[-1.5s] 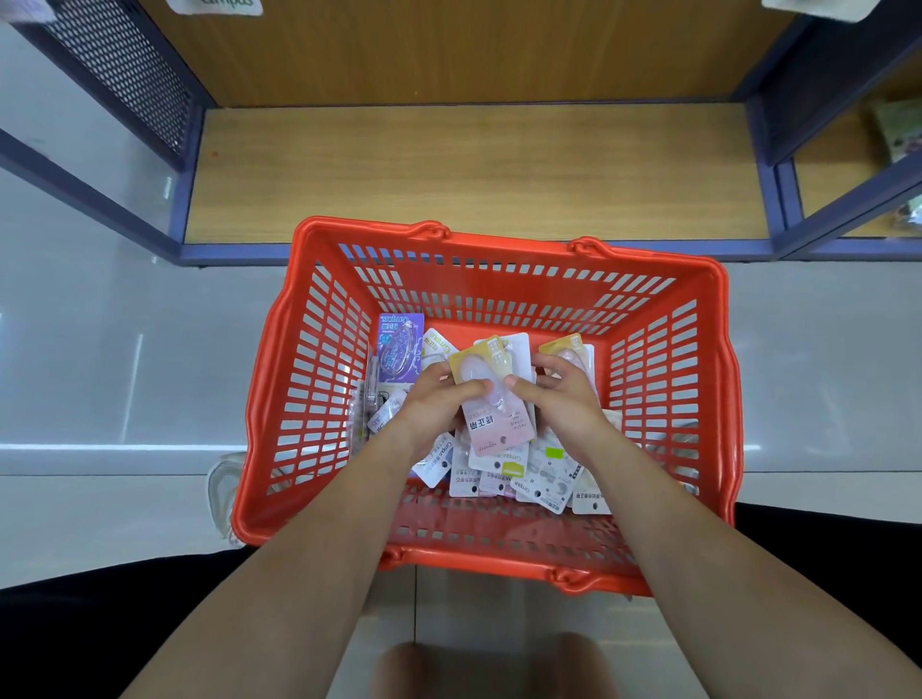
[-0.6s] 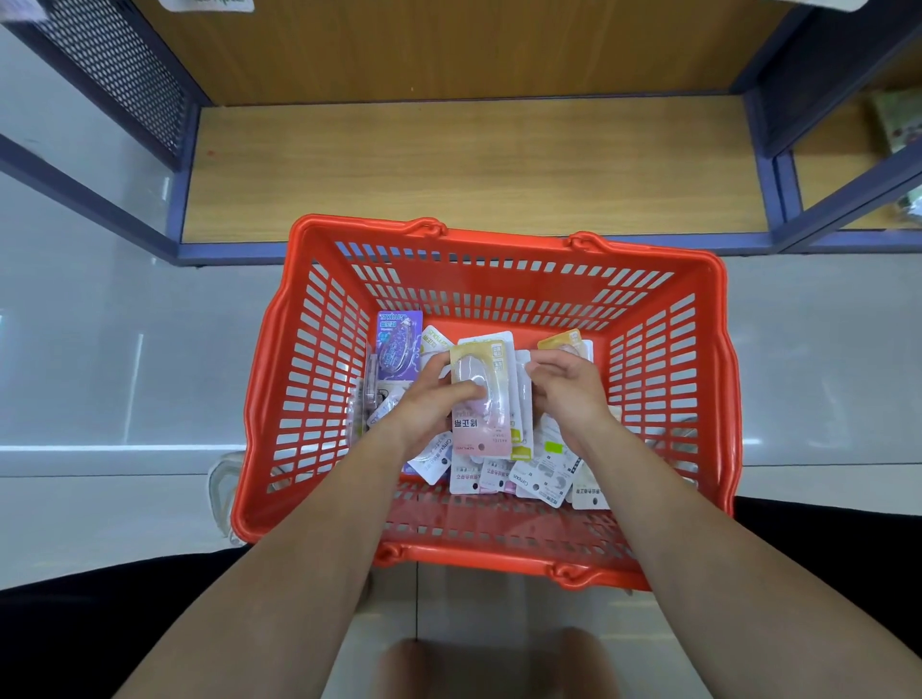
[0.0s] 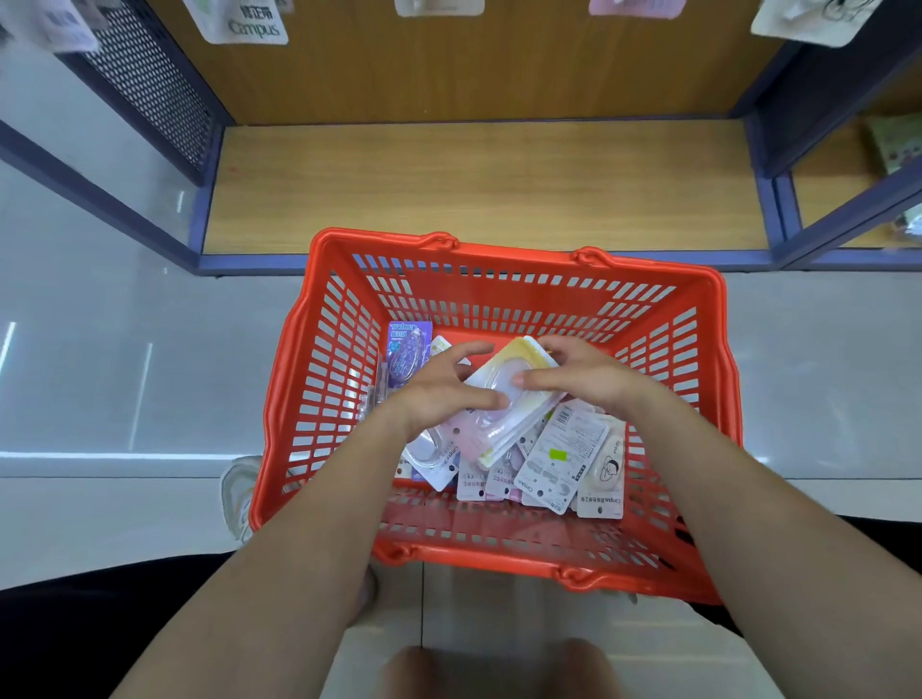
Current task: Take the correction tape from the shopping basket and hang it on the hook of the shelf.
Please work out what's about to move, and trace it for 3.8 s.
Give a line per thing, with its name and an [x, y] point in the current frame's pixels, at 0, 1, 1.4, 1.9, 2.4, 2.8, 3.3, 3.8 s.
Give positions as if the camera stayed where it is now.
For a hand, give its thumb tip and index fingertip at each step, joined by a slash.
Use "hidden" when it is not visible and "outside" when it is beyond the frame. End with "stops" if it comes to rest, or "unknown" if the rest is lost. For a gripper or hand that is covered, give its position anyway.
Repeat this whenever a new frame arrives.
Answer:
pink and yellow correction tape pack: [498, 396] [508, 376] [495, 348] [430, 363] [443, 388] [435, 350] [399, 283] [320, 227]
yellow-label white correction tape pack: hidden hidden hidden [507, 393] [506, 386] [526, 340] [572, 278] [525, 177]
left hand: [512, 405]/[502, 349] [505, 367]/[471, 332] [484, 342]/[465, 338] [446, 363]/[406, 334] [459, 386]/[416, 354] [450, 367]/[418, 327] [437, 364]/[420, 236] [343, 257]/[351, 154]
right hand: [512, 379]/[511, 361] [510, 408]/[512, 378] [498, 351]/[492, 341] [532, 370]/[530, 361] [503, 402]/[524, 368] [539, 321]/[541, 314] [569, 139]/[605, 139] [482, 234]/[480, 171]

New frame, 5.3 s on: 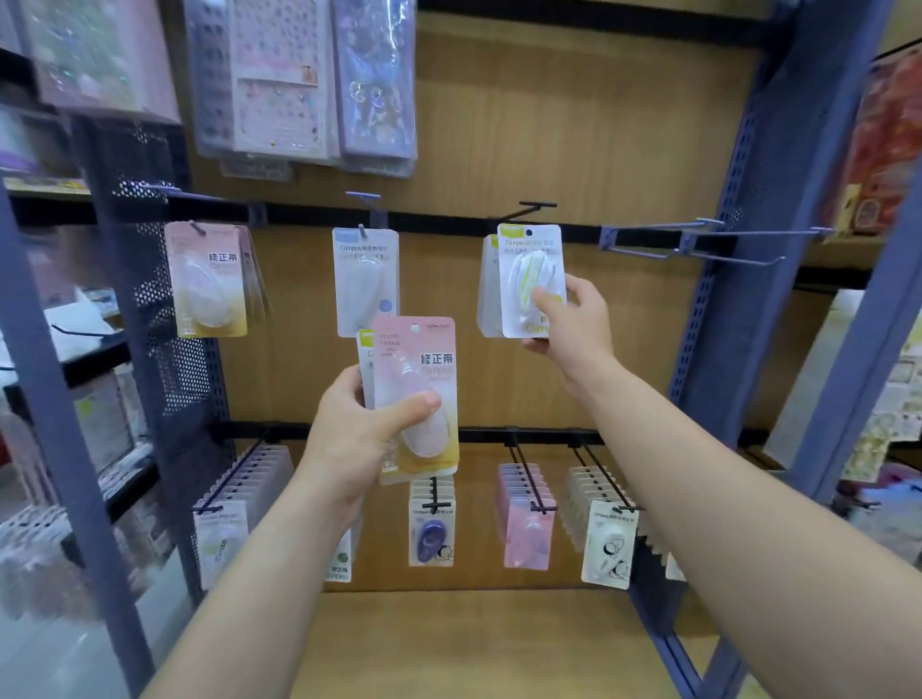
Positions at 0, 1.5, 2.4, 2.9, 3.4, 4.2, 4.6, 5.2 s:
pink and yellow correction tape pack: [416, 393] [385, 413] [270, 370] [202, 277] [193, 278] [204, 279] stops
yellow-label white correction tape pack: [532, 281] [513, 289] [513, 289] [513, 289] [513, 289] [513, 289] [513, 289] hidden
yellow-label white correction tape pack: hidden hidden [214, 427] [128, 432] [113, 432] [139, 437] [260, 441] [524, 295]
yellow-label white correction tape pack: hidden hidden hidden [13, 409] outside [26, 424] [178, 437] [370, 413]
left hand: [434, 398]/[410, 366] [401, 409]/[377, 386] [196, 419]/[168, 393] [105, 423]/[73, 394] [92, 421]/[65, 392] [117, 428]/[89, 407] [239, 441]/[223, 418] [371, 422]/[363, 392]
right hand: [539, 290]/[547, 277] [489, 350]/[504, 341] [273, 402]/[295, 403] [209, 298]/[231, 290] [200, 294]/[226, 291] [202, 374]/[206, 387] [249, 457]/[268, 450] [530, 306]/[538, 297]

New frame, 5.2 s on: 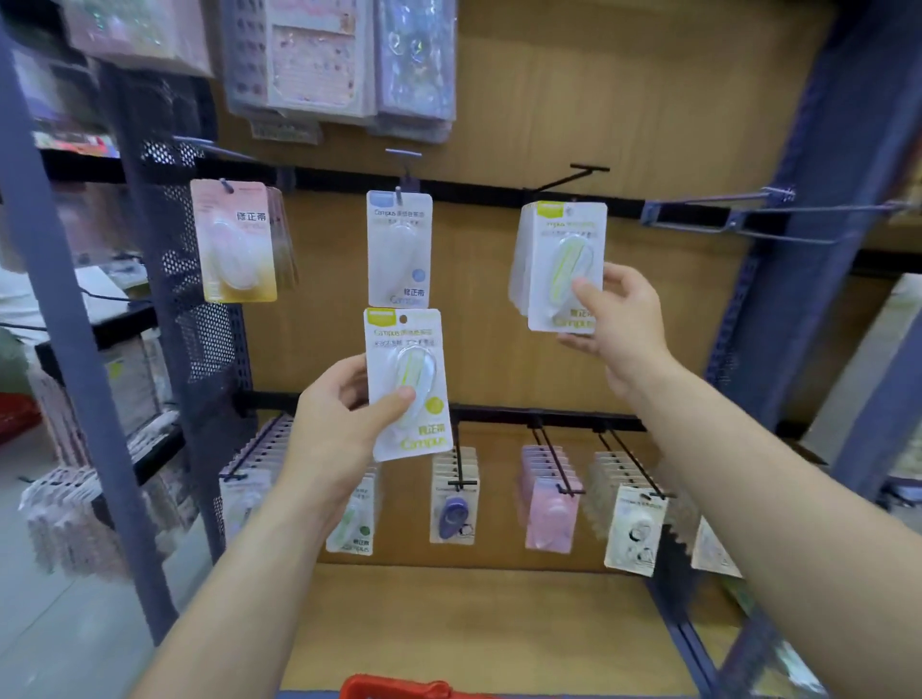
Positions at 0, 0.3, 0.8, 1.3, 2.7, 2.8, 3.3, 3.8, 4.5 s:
yellow-label white correction tape pack: [566, 268] [570, 248] [562, 258] [565, 273] [565, 273] [565, 273] [565, 273] hidden hidden
yellow-label white correction tape pack: [408, 383] [421, 381] [442, 374] [516, 317] [563, 255] [559, 257] [562, 258] hidden hidden
left hand: [409, 393]/[401, 362] [419, 391]/[412, 361] [441, 382]/[433, 354] [515, 327]/[504, 302] [554, 247]/[550, 235] [551, 252]/[548, 239] [521, 530]/[504, 491] outside outside
right hand: [577, 278]/[584, 269] [583, 255]/[587, 249] [577, 261]/[578, 262] [591, 434]/[599, 425] [609, 431]/[611, 417] [608, 428]/[610, 417] [573, 510]/[580, 489] outside outside

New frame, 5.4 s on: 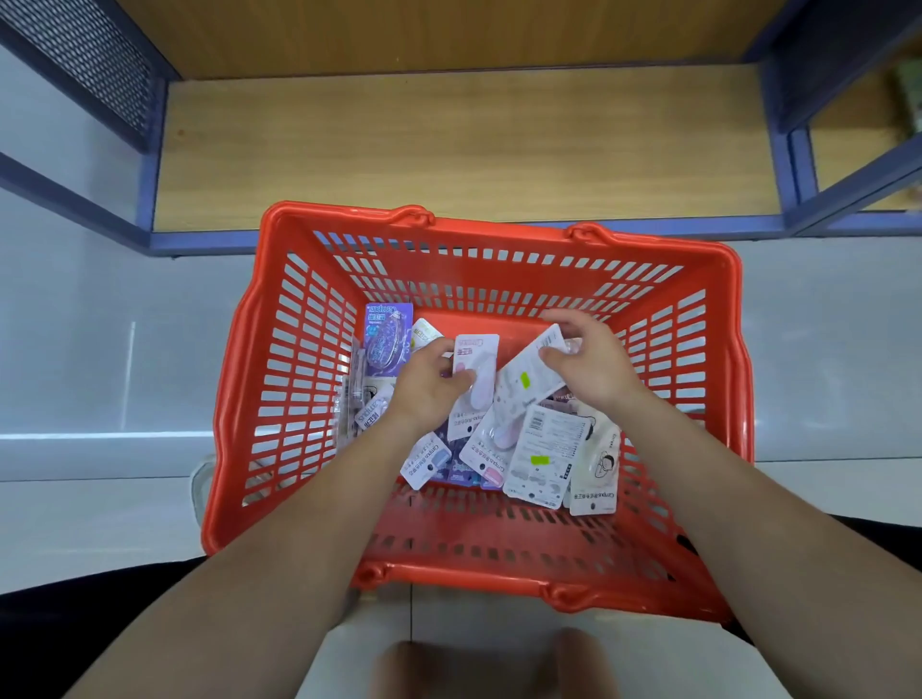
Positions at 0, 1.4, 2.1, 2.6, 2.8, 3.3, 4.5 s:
green-label white correction tape pack: [546, 455] [546, 455] [546, 455] [545, 456] [522, 397] [483, 389] [507, 349]
pink-label white correction tape pack: [494, 444] [501, 428] [493, 383] [458, 381] [454, 382] [445, 381] [425, 357]
blue-label white correction tape pack: [530, 373] [434, 350] [455, 362] [424, 360] [417, 357] [405, 360] [380, 318]
pink-label white correction tape pack: [473, 385] [452, 320] [438, 422] hidden hidden hidden hidden
left hand: [470, 372]/[468, 358] [438, 346]/[425, 329] [485, 370]/[481, 351] [465, 383]/[450, 362] [457, 381]/[442, 361] [468, 366]/[428, 358] [441, 349]/[429, 329]
right hand: [544, 347]/[540, 320] [514, 388]/[512, 387] [491, 327]/[485, 330] [534, 423]/[527, 413] [531, 369]/[537, 368] [485, 415]/[492, 393] [496, 370]/[500, 329]

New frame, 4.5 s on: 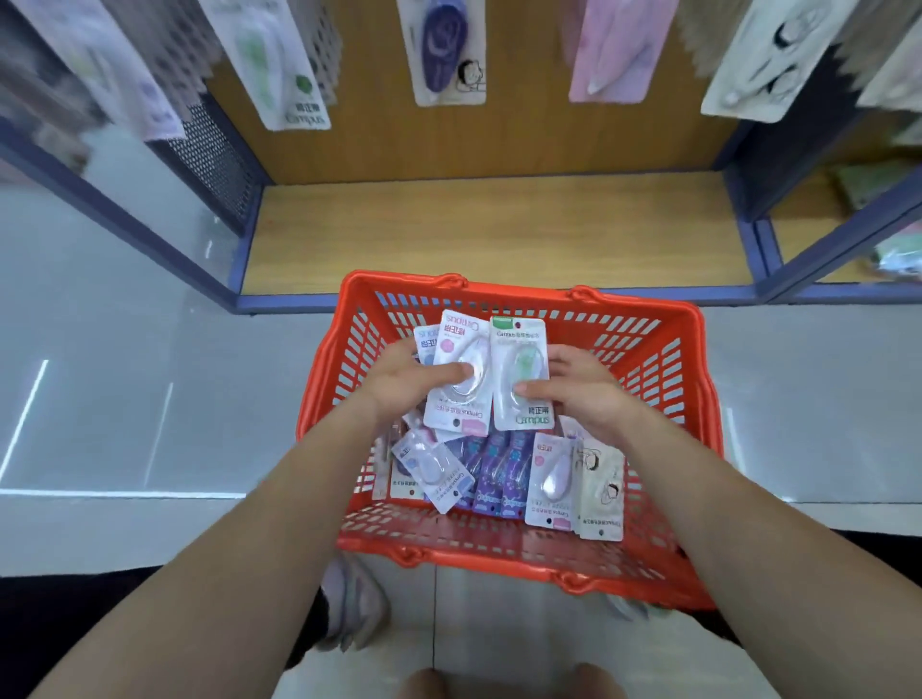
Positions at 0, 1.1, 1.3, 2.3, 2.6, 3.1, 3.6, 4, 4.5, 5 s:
green-label white correction tape pack: [521, 373] [539, 360] [524, 322] [516, 261] [509, 261] [489, 271] [463, 269] [470, 229] [437, 171] [349, 111]
pink-label white correction tape pack: [461, 373] [450, 433] [437, 399] [421, 288] [409, 262] [402, 229] [400, 225] [381, 208] [332, 166] [142, 234]
blue-label white correction tape pack: [428, 347] [431, 334] [422, 303] [448, 213] [447, 200] [336, 208] [322, 187] [302, 146] [241, 147] [175, 147]
left hand: [471, 375]/[462, 361] [486, 399]/[460, 349] [490, 355]/[428, 326] [449, 296]/[374, 220] [432, 261]/[341, 190] [417, 223]/[321, 177] [397, 187]/[386, 176] [433, 162]/[375, 144] [398, 123]/[331, 77] [142, 188]/[112, 134]
right hand: [513, 394]/[516, 363] [519, 371]/[474, 325] [503, 332]/[476, 299] [498, 277]/[501, 215] [495, 277]/[493, 219] [465, 296]/[490, 203] [454, 286]/[449, 264] [469, 240]/[481, 217] [441, 173]/[462, 184] [358, 108]/[361, 98]

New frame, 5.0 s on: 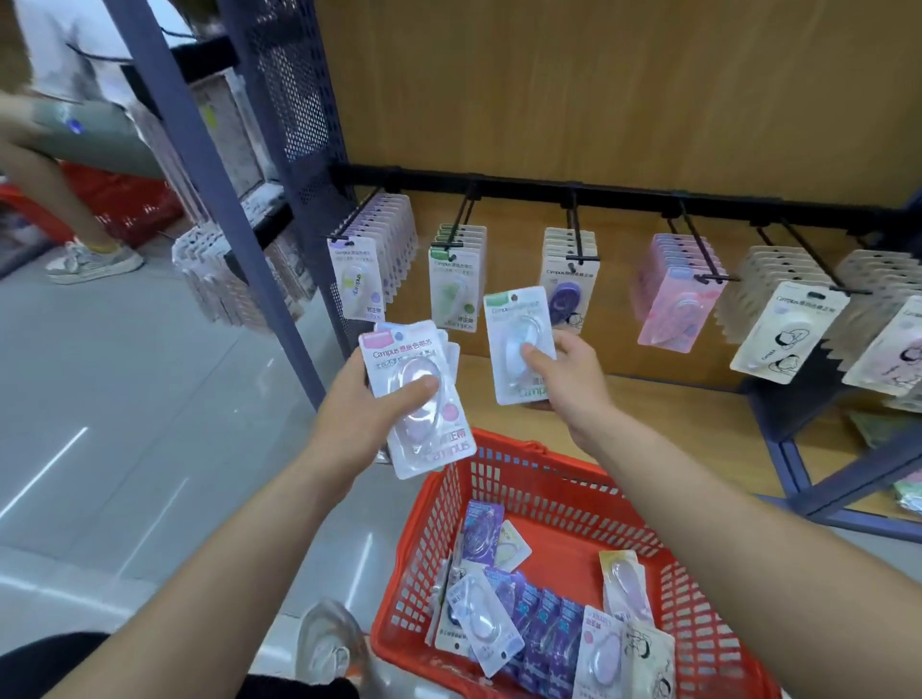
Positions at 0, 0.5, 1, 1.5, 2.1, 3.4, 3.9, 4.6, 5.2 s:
green-label white correction tape pack: [520, 344] [457, 298] [452, 292] stops
pink-label white correction tape pack: [416, 399] [383, 382] [408, 379] [550, 400] [718, 340] outside outside outside outside
blue-label white correction tape pack: [449, 360] [423, 351] [442, 354] [563, 372] [596, 350] [826, 192] outside outside [895, 91]
pink-label white correction tape pack: hidden hidden hidden hidden [604, 425] [781, 317] [892, 168] [869, 146] [816, 114]
left hand: [431, 379]/[417, 348] [411, 380]/[394, 348] [429, 375]/[415, 345] [547, 394]/[529, 362] [609, 360]/[605, 304] [861, 185]/[764, 96] outside outside outside/[842, 14]
right hand: [525, 344]/[526, 338] [463, 299]/[469, 297] [477, 326]/[481, 329] [535, 419]/[546, 401] [667, 358]/[676, 355] outside outside outside outside/[899, 104]

